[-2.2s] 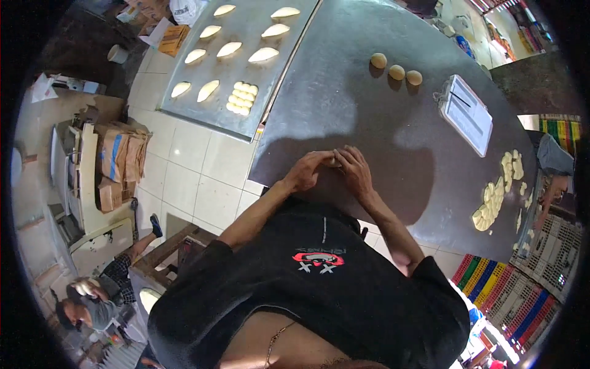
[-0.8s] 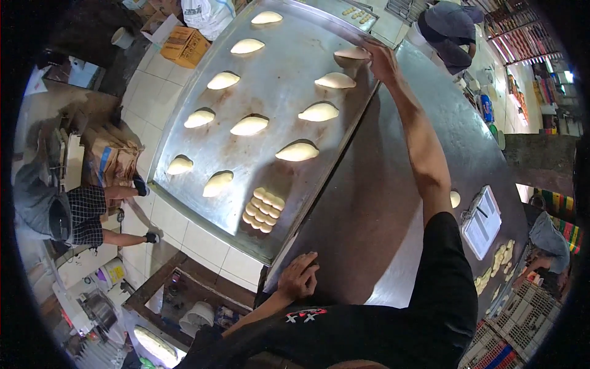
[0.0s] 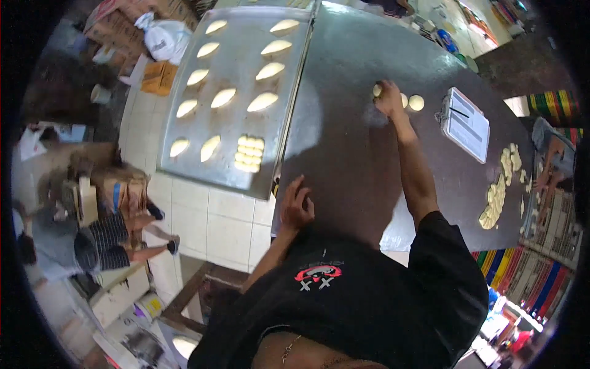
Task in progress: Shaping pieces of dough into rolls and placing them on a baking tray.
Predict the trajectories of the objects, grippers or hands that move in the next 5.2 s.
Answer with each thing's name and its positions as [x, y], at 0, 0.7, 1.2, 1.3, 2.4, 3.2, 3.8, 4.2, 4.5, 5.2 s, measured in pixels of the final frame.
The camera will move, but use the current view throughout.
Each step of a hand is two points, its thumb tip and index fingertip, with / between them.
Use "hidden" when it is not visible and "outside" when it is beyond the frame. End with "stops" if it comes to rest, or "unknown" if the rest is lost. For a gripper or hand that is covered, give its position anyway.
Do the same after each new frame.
pale dough piece: [378, 90] [351, 182] [352, 185] [352, 187] [349, 165] [340, 204] [232, 32] [242, 35] [242, 34] [236, 33]
left hand: [308, 198]/[308, 190] [350, 174]/[338, 173] [322, 205]/[320, 205] [322, 204]/[321, 203] [339, 159]/[338, 155] [326, 214]/[336, 195] [225, 185]/[225, 174] [215, 182]/[215, 175] [215, 186]/[215, 180] [240, 195]/[242, 188]
right hand: [377, 95]/[379, 83] [358, 172]/[361, 169] [326, 164]/[331, 161] [313, 174]/[316, 171] [357, 161]/[358, 152] [350, 205]/[344, 190] [241, 38]/[237, 27] [254, 33]/[245, 24] [253, 29]/[241, 22] [384, 102]/[402, 113]

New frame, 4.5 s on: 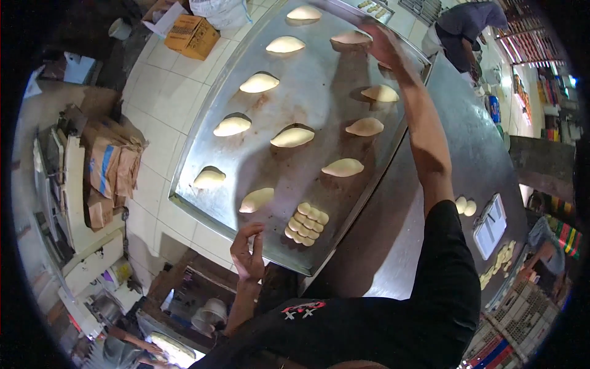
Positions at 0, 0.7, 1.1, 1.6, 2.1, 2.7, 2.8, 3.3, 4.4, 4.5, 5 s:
pale dough piece: [460, 205] [460, 205] [429, 246] [392, 276] [395, 283] [399, 284] [396, 283] [407, 272] [377, 300] [383, 296] [359, 54]
left hand: [259, 235]/[262, 229] [296, 268]/[302, 263] [361, 295]/[367, 291] [393, 261]/[383, 256] [368, 283]/[367, 281] [379, 273]/[389, 269] [378, 273]/[386, 268] [396, 252]/[394, 244] [332, 282]/[340, 273] [316, 273]/[319, 264] [283, 208]/[286, 196]
right hand: [365, 38]/[356, 21] [450, 195]/[457, 208] [421, 245]/[428, 238] [397, 261]/[400, 256] [384, 251]/[387, 248] [411, 245]/[411, 245] [404, 257]/[405, 253] [404, 249]/[407, 243] [375, 289]/[376, 275] [385, 278]/[379, 266] [355, 63]/[353, 40]

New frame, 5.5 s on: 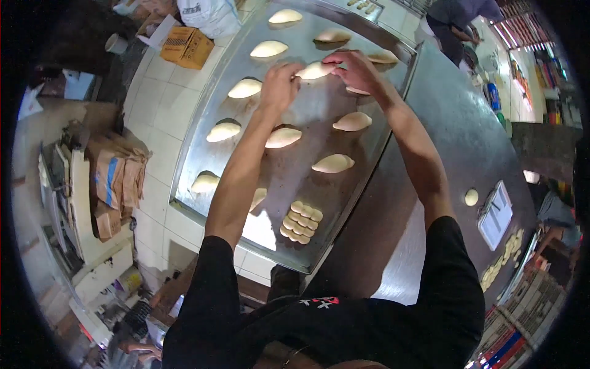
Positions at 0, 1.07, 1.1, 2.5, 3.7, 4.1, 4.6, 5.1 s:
pale dough piece: [471, 197] [423, 257] [409, 263] [398, 270] [401, 250] [404, 254] [384, 281] [385, 240]
left hand: [296, 82]/[300, 65] [389, 268]/[392, 249] [387, 268]/[389, 251] [387, 270]/[394, 262] [392, 243]/[407, 237] [392, 256]/[406, 241] [369, 286]/[388, 276] [287, 216]/[284, 196]
right hand: [332, 73]/[324, 60] [428, 249]/[426, 243] [412, 260]/[408, 254] [402, 230]/[405, 229] [403, 250]/[406, 239] [395, 258]/[407, 243] [387, 280]/[389, 271] [389, 243]/[381, 229]

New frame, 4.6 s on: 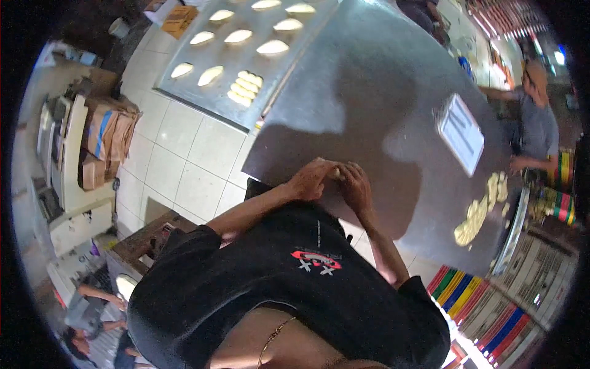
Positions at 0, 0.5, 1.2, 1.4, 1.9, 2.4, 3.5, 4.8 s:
pale dough piece: [336, 172] [322, 106] [242, 11] [246, 25] stops
left hand: [321, 180]/[339, 163] [236, 85]/[234, 68] [247, 63]/[241, 42] [229, 76]/[218, 52] [207, 91]/[208, 79] [215, 87]/[216, 78] [196, 85]/[201, 65] [176, 26]/[170, 32]
right hand: [343, 180]/[342, 164] [326, 107]/[320, 103] [251, 18]/[247, 7] [261, 34]/[252, 19] [229, 79]/[220, 71] [229, 80]/[222, 74] [230, 139]/[233, 137] [209, 121]/[208, 127]

